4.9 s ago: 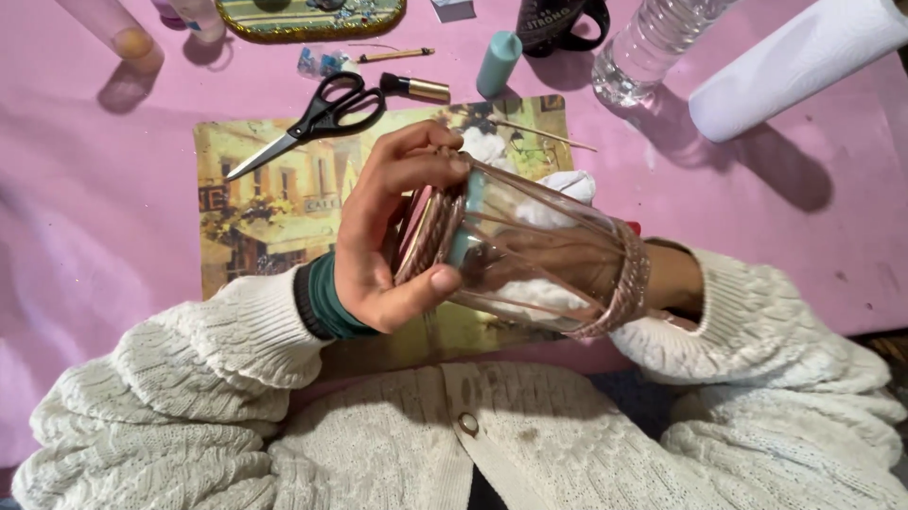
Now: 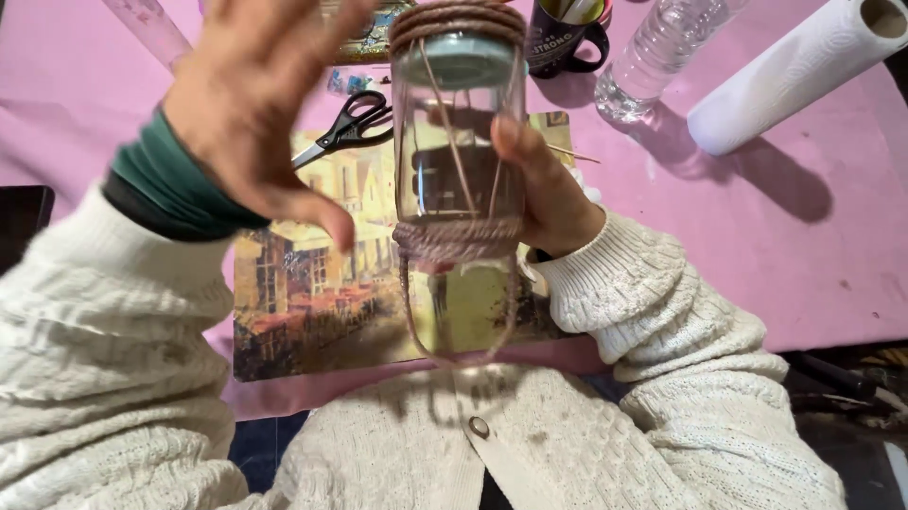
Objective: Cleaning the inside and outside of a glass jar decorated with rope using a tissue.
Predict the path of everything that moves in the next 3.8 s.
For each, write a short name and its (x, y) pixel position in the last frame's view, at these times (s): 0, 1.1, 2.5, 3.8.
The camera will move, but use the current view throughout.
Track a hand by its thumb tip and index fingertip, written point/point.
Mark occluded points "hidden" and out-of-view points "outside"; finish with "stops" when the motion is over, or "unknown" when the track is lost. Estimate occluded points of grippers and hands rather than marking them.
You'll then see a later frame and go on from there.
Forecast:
rope-decorated glass jar: (458, 139) (383, 144) (406, 265) (410, 261)
crumpled white tissue: hidden hidden (556, 197) (550, 177)
left hand: (373, 262)/(389, 49) (401, 211)/(329, 59) (337, 333)/(445, 213) (330, 314)/(447, 198)
right hand: (493, 137)/(429, 90) (534, 116)/(427, 144) (570, 172)/(583, 170) (549, 217)/(545, 203)

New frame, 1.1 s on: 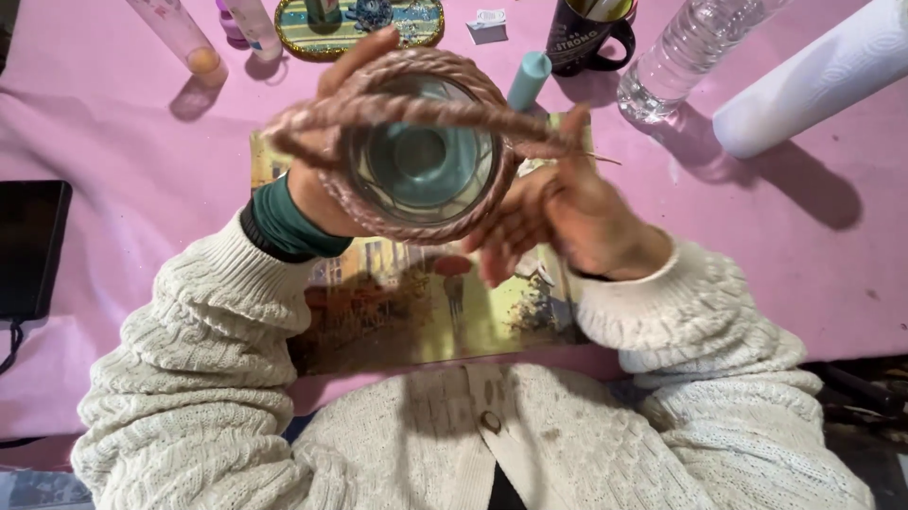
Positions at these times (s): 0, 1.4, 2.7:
rope-decorated glass jar: (421, 149) (437, 266) (440, 263)
crumpled white tissue: hidden (584, 205) (574, 185)
left hand: (432, 213)/(380, 68) (370, 329)/(477, 217) (363, 311)/(477, 202)
right hand: (567, 126)/(461, 150) (599, 180)/(612, 179) (572, 224)/(568, 210)

